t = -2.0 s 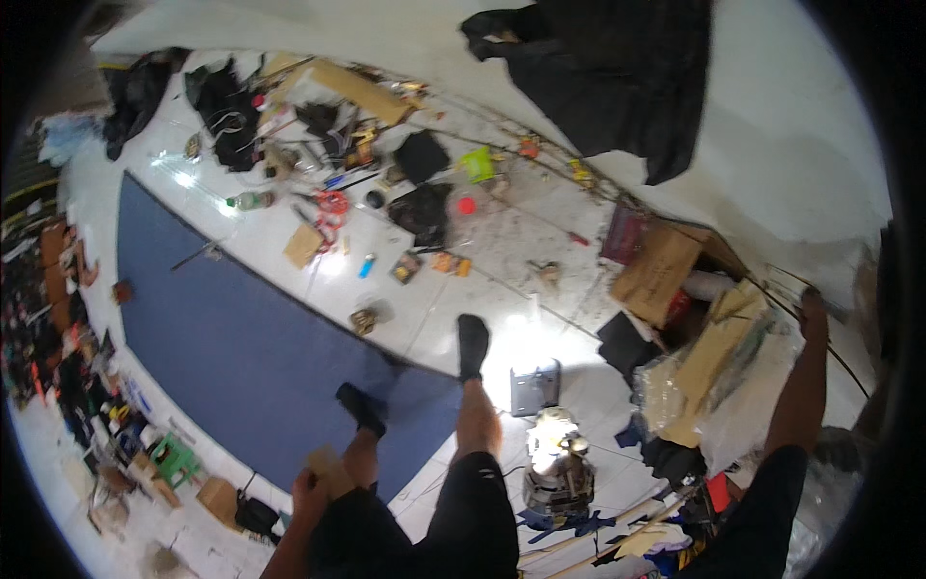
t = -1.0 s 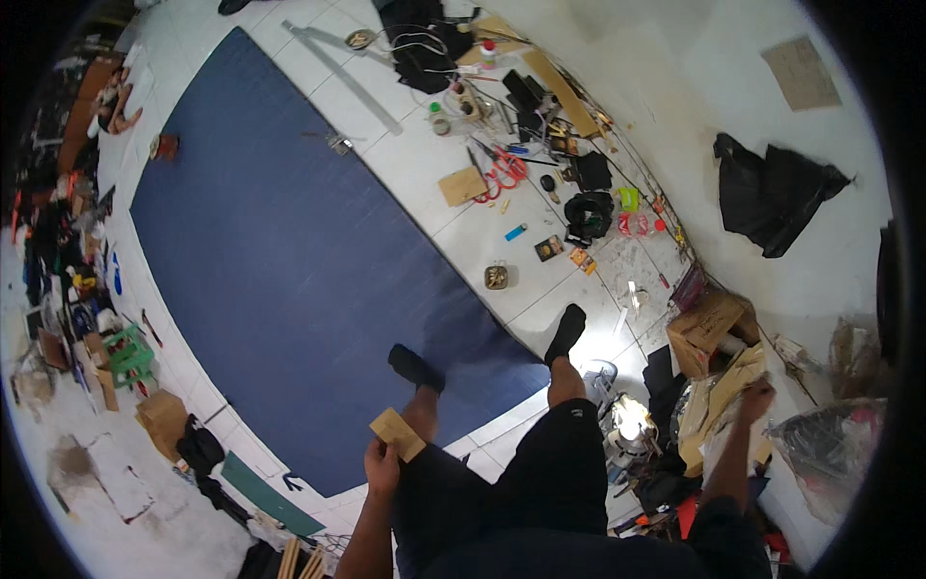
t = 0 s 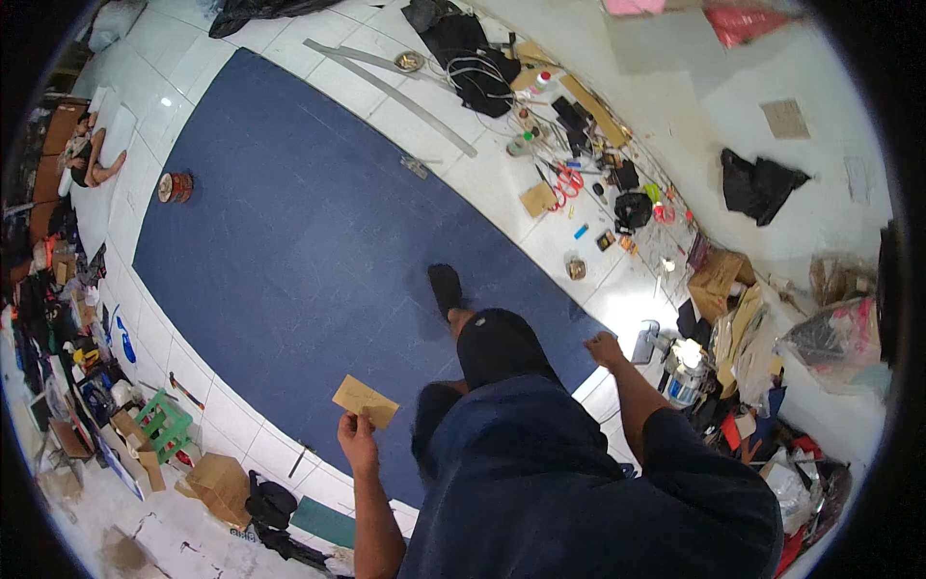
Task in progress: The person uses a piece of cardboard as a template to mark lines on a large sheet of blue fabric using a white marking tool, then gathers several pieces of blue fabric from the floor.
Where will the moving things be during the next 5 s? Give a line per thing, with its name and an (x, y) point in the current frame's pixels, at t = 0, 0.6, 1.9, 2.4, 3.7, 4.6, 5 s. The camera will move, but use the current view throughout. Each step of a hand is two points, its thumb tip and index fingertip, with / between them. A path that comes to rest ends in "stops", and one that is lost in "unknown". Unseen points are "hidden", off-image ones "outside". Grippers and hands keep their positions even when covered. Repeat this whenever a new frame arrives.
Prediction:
small rectangular cardboard template: (366, 401) (258, 270) (392, 169) (395, 164) (381, 160) stops
small chalk marking stick: (592, 309) (487, 278) (397, 185) (400, 178) (387, 187) (487, 255) (498, 248)
left hand: (362, 410)/(364, 409) (254, 277)/(258, 272) (369, 170)/(382, 157) (370, 169)/(385, 155) (368, 183)/(380, 167) stops
right hand: (579, 342)/(591, 342) (465, 272)/(479, 285) (387, 177)/(389, 183) (390, 173)/(395, 181) (383, 187)/(390, 190) (482, 256)/(492, 255) (494, 253)/(504, 246)

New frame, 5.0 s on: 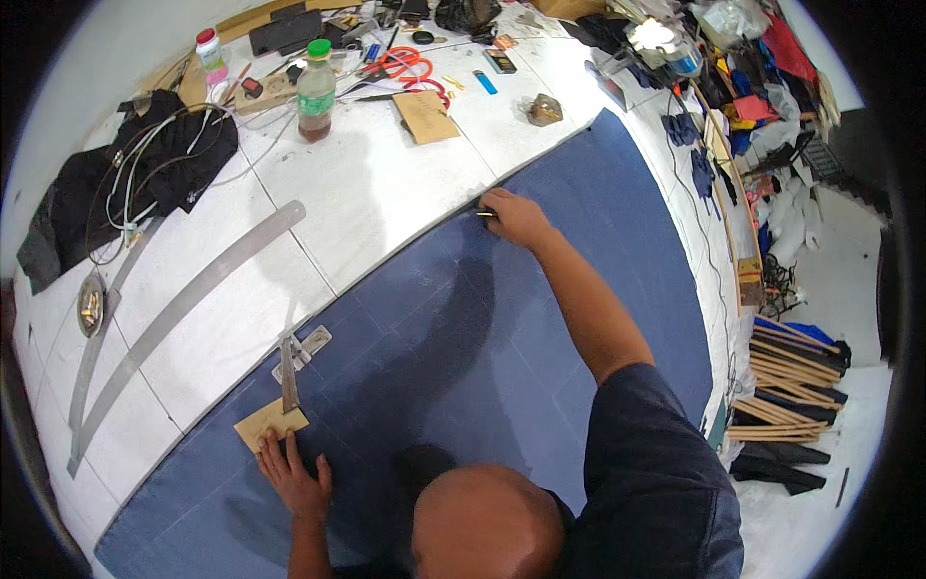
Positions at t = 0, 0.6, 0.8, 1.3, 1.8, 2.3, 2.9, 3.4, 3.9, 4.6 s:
small chalk marking stick: (486, 214) (492, 215) (481, 214) (494, 227) (489, 224) (482, 232) (469, 338) (469, 337) (467, 334) (468, 272)
left hand: (316, 458)/(286, 433) (325, 467)/(289, 443) (319, 467)/(285, 443) (326, 466)/(292, 446) (322, 466)/(288, 443) (314, 461)/(284, 440) (313, 449)/(284, 428) (264, 427)/(218, 414) (258, 428)/(221, 412) (267, 444)/(232, 427)
right hand: (494, 224)/(485, 204) (495, 227)/(485, 202) (492, 231)/(477, 201) (496, 233)/(488, 206) (495, 230)/(482, 199) (484, 235)/(485, 208) (468, 342)/(474, 322) (467, 342)/(477, 329) (467, 337)/(479, 327) (469, 274)/(473, 253)

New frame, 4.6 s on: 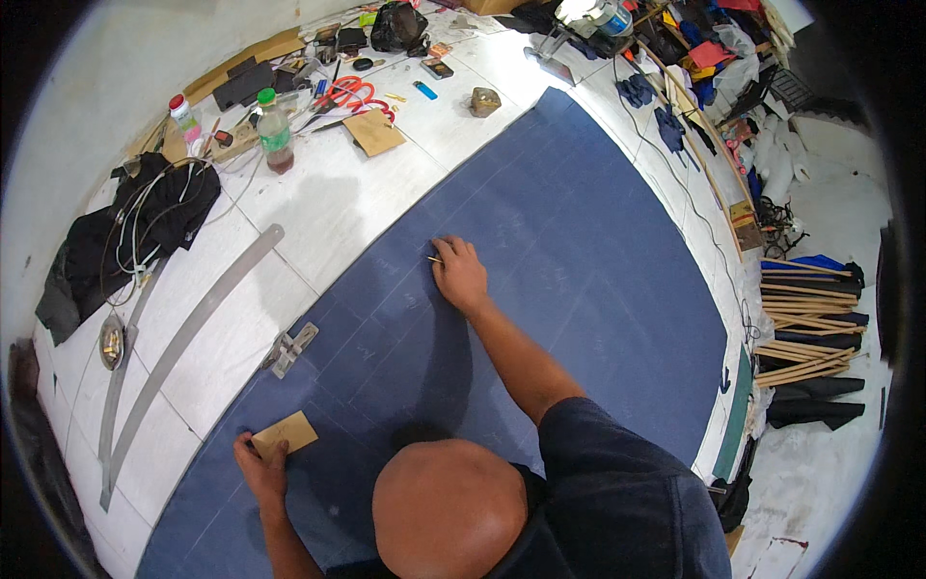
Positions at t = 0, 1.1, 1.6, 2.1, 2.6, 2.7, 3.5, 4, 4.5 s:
small rectangular cardboard template: (284, 436) (281, 440) (284, 441) (283, 440) (286, 436) (274, 440) (278, 420) (284, 415) (284, 412)
small chalk marking stick: (434, 259) (413, 274) (439, 227) (441, 225) (448, 227) (427, 222) (401, 450) (406, 446) hidden
left hand: (279, 447)/(247, 434) (279, 449)/(247, 437) (280, 448)/(248, 436) (280, 451)/(248, 438) (279, 447)/(246, 434) (273, 448)/(241, 434) (274, 428)/(245, 426) (336, 429)/(303, 407) (332, 431)/(301, 406)
right hand: (436, 261)/(436, 241) (415, 272)/(415, 253) (435, 225)/(443, 206) (437, 225)/(446, 208) (441, 228)/(449, 211) (430, 228)/(438, 209) (407, 456)/(407, 447) (407, 449)/(403, 444) (344, 381)/(350, 358)

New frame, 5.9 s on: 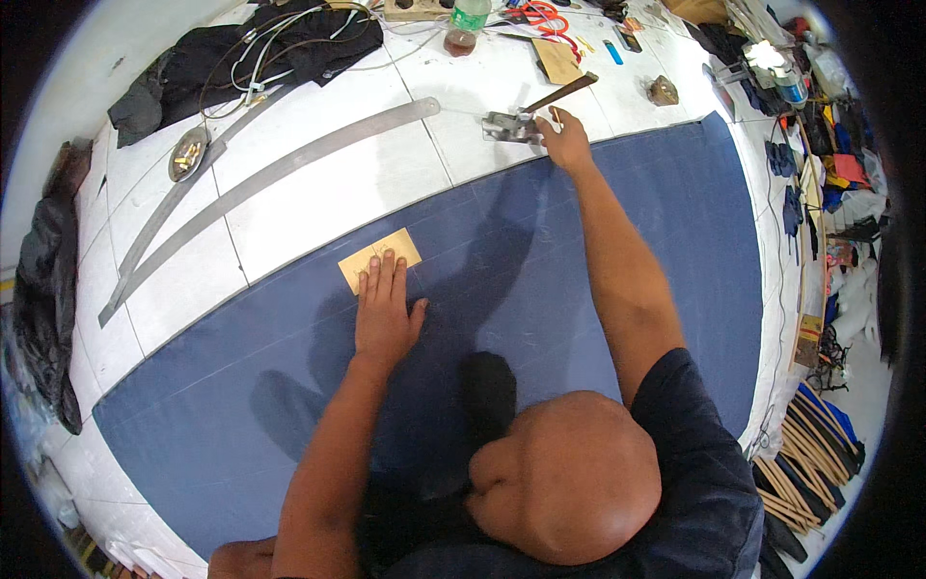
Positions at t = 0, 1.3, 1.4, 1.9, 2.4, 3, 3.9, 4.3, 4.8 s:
small rectangular cardboard template: (379, 259) (355, 289) (355, 289) (354, 291) (354, 307) (356, 309) (359, 288) (348, 292) (358, 294)
small chalk marking stick: (556, 114) (455, 242) (487, 231) (621, 170) (657, 158) (663, 160) (577, 224) (571, 221) (589, 188)
left hand: (421, 301)/(400, 260) (383, 336)/(362, 299) unknown
right hand: (537, 118)/(547, 110) (453, 249)/(461, 228) (487, 228)/(494, 216) (619, 169)/(632, 167) (656, 165)/(663, 157) (663, 167)/(668, 155) (575, 232)/(583, 225) (568, 229)/(575, 221) (591, 194)/(600, 173)

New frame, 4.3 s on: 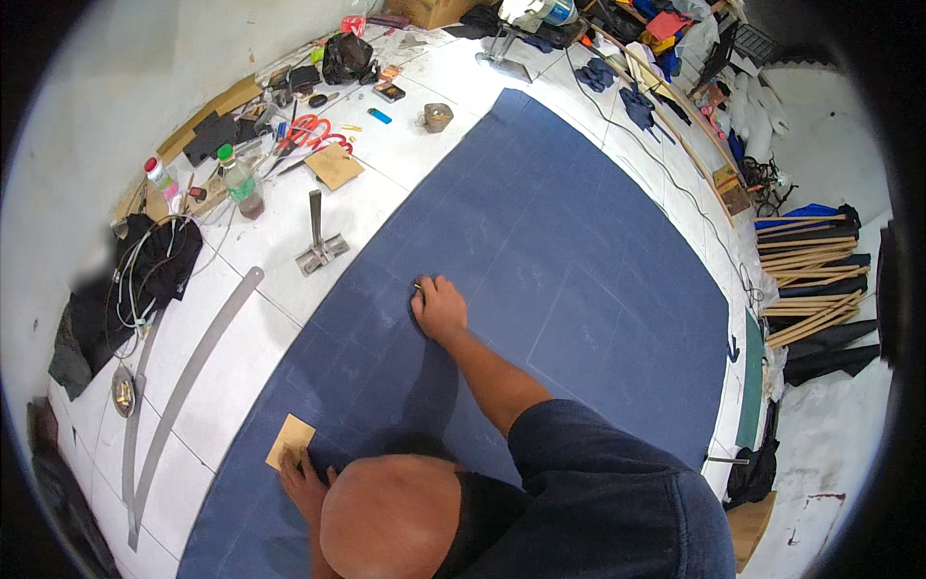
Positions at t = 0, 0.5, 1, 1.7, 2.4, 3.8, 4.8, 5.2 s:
small chalk marking stick: (418, 287) (418, 249) (425, 228) (425, 227) (490, 369) hidden (344, 381) (334, 386)
left hand: (327, 470)/(297, 451) (334, 471)/(305, 450) (338, 473)/(311, 459) (337, 474)/(311, 459) (331, 467)/(303, 453) (328, 460)/(307, 451) (343, 452)/(312, 437) (340, 447)/(307, 429)
right hand: (420, 295)/(422, 284) (422, 253)/(420, 230) (424, 233)/(414, 218) (427, 231)/(420, 213) (487, 361)/(488, 343) (485, 359)/(486, 342) (346, 384)/(330, 362) (336, 388)/(325, 368)

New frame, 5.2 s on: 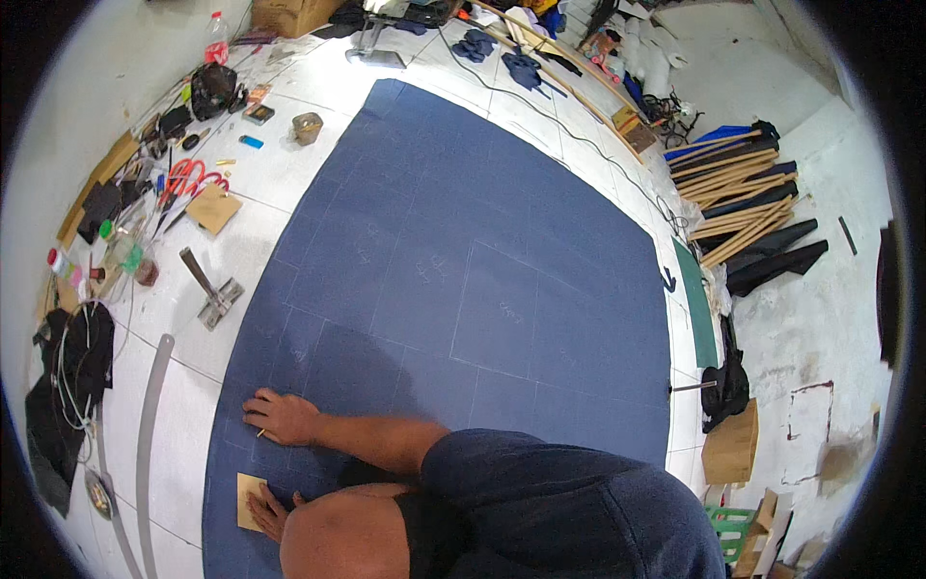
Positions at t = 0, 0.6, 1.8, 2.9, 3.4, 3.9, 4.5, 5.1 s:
small rectangular cardboard template: (252, 502) (239, 504) (237, 481) (232, 468) stops
small chalk marking stick: (262, 433) (246, 434) hidden (240, 434) (240, 426) (237, 425) stops
left hand: (292, 488)/(256, 480) (283, 494)/(243, 486) (291, 481)/(249, 475) (238, 503)/(222, 494) stops
right hand: (264, 434)/(247, 418) (249, 433)/(236, 421) (285, 414)/(273, 408) (241, 444)/(234, 432) (245, 444)/(238, 425) stops

